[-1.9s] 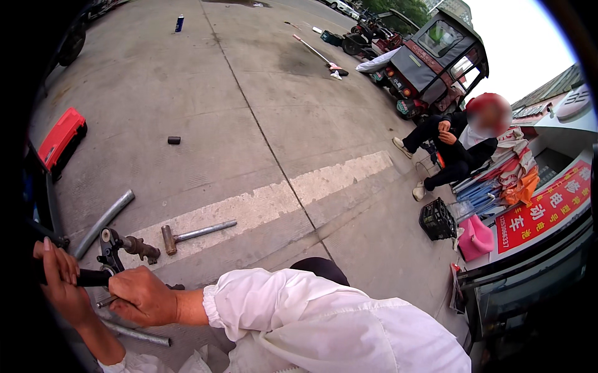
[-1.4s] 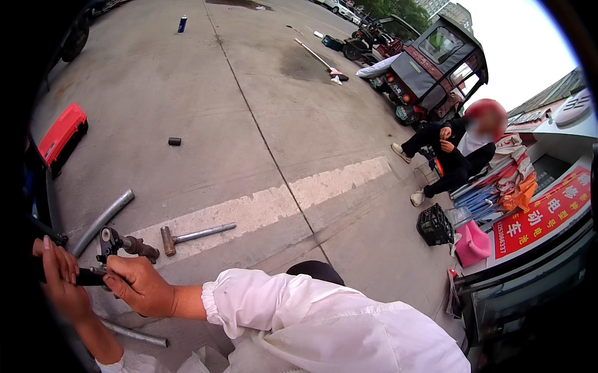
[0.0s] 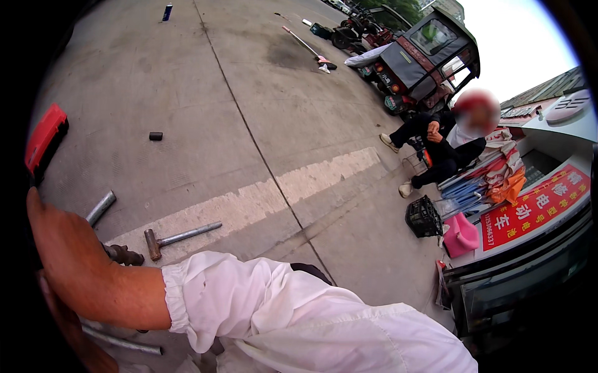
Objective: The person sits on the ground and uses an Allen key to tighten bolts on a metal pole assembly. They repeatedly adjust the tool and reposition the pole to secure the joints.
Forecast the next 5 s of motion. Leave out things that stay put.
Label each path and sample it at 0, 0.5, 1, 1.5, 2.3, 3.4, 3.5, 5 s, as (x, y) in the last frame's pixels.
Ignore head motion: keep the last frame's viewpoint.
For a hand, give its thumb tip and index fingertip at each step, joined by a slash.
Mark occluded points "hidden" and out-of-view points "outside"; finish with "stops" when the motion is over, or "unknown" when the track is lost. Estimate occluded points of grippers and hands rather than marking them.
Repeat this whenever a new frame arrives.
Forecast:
black metal front fork assembly: (117, 254) (130, 314) (102, 304) (104, 325) (105, 340) (85, 298) (83, 304) (97, 290)
large L-shaped Allen key: hidden hidden hidden (118, 314) (118, 314) (96, 214) (85, 231) hidden
right hand: (49, 244)/(42, 195) (48, 240)/(49, 210) unknown

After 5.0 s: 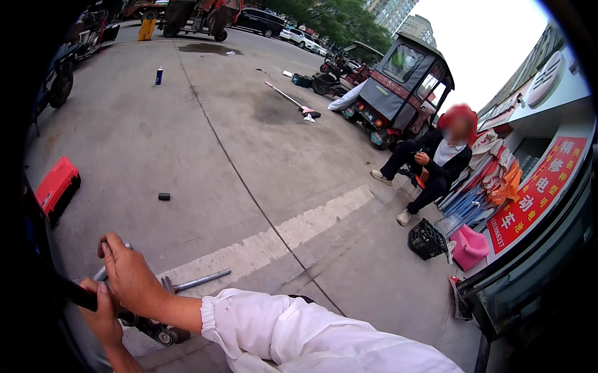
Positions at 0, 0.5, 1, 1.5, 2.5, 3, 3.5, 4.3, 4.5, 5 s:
large L-shaped Allen key: hidden (168, 320) (142, 300) (127, 272) (130, 280) (159, 274) (158, 285) (159, 259) (176, 271) (171, 297)
left hand: (99, 282)/(100, 296) (108, 281)/(107, 294) (106, 281)/(104, 293) (109, 288)/(114, 300) (107, 283)/(114, 299) (105, 284)/(111, 302) (105, 281)/(111, 295) (114, 275)/(119, 289) (114, 276)/(120, 295) (108, 279)/(116, 298)
right hand: (106, 247)/(106, 250) (110, 236)/(111, 246) (104, 227)/(108, 232) (119, 273)/(126, 274) (134, 283)/(136, 279) (160, 281)/(164, 276) (168, 289)/(147, 278) (149, 250)/(149, 256) (149, 258)/(148, 262) (151, 279)/(150, 282)

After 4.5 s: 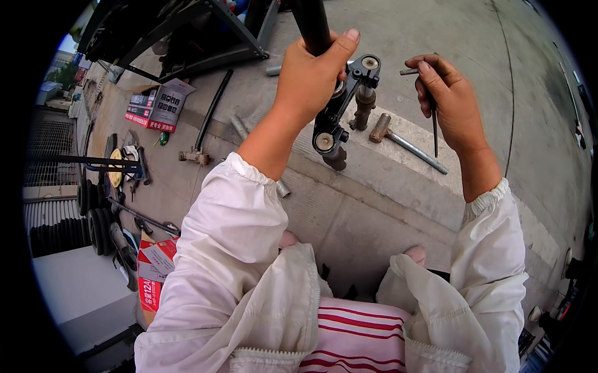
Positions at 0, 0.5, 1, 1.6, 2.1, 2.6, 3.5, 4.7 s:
black metal front fork assembly: (338, 93) (339, 85) (338, 86) (332, 82) (333, 80) (326, 84) (328, 80) (322, 81)
large L-shaped Allen key: (434, 104) (386, 124) (382, 96) (380, 101) (377, 113) (370, 103) (392, 69) (382, 93)
left hand: (356, 35)/(342, 60) (344, 33)/(333, 58) (339, 36)/(330, 62) (327, 47)/(322, 55) (321, 47)/(314, 54) (316, 49)/(307, 55) (317, 53)/(308, 61) (327, 47)/(313, 59)
right hand: (419, 62)/(408, 69) (386, 90)/(380, 92) (376, 93)/(378, 89) (380, 100)/(373, 107) (373, 116)/(359, 135) (374, 90)/(363, 94) (366, 90)/(369, 78) (381, 93)/(384, 94)

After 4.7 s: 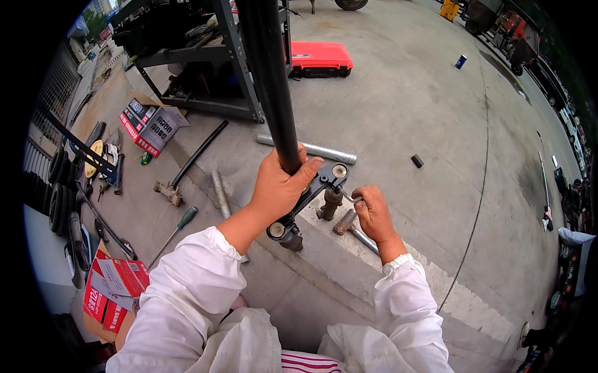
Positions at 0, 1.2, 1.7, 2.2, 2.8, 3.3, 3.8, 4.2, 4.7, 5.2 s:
black metal front fork assembly: (305, 189) (345, 216) (346, 217) (347, 216) (346, 220) (348, 220) (358, 216) (353, 202) (345, 210) (341, 208)
large L-shaped Allen key: (354, 199) (393, 257) (401, 264) (400, 272) (395, 272) (392, 268) (375, 272) (357, 254) (394, 285) (380, 267)
left hand: (318, 159)/(303, 165) (377, 183)/(355, 195) (384, 190)/(363, 197) (386, 188)/(365, 195) (386, 189)/(363, 197) (384, 190)/(363, 197) (380, 185)/(359, 198) (372, 160)/(352, 180) (368, 168)/(350, 187) (370, 168)/(353, 184)
right hand: (354, 200)/(357, 199) (370, 266)/(394, 266) (371, 271)/(400, 272) (368, 274)/(395, 280) (368, 273)/(395, 281) (371, 273)/(395, 277) (390, 274)/(408, 282) (376, 258)/(383, 262) (395, 336)/(411, 327) (376, 285)/(398, 272)

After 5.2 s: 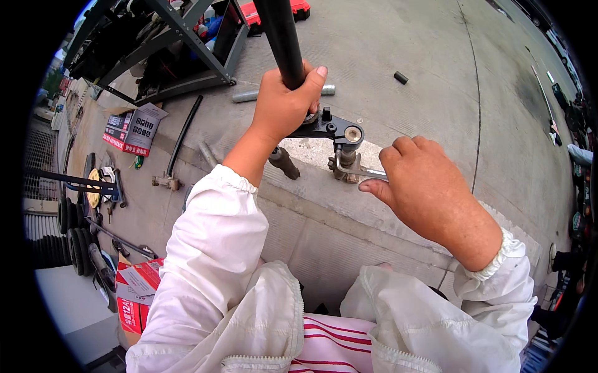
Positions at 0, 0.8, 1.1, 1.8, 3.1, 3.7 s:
black metal front fork assembly: (308, 119) (312, 101) (310, 97) (310, 128) (312, 123) (314, 123)
large L-shaped Allen key: (370, 174) (358, 179) (351, 167) (365, 176) (387, 168) (401, 166)
left hand: (325, 70)/(314, 92) (319, 60)/(308, 82) (320, 57)/(310, 76) (326, 75)/(317, 93) (332, 70)/(323, 85) (334, 70)/(322, 87)
right hand: (370, 196)/(393, 177) (372, 176)/(384, 187) (359, 167)/(373, 176) (341, 178)/(355, 177) (344, 174)/(358, 170) (363, 172)/(360, 170)

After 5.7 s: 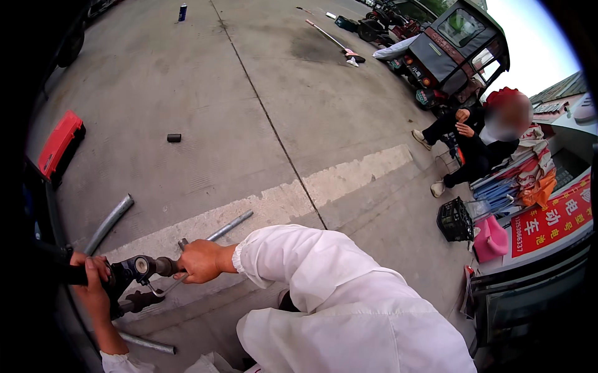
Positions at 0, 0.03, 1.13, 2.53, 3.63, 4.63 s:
black metal front fork assembly: (114, 274) (115, 276) (119, 277) hidden (84, 321) (96, 301)
large L-shaped Allen key: (170, 287) (172, 287) (192, 268) (181, 270) (191, 295) (147, 298)
left hand: (88, 256)/(92, 266) (88, 256)/(93, 266) (102, 239)/(106, 247) unknown
right hand: (182, 278)/(193, 273) (181, 277)/(192, 273) (173, 290)/(182, 280) (194, 268)/(218, 249) (192, 301)/(189, 294) (151, 304)/(148, 301)

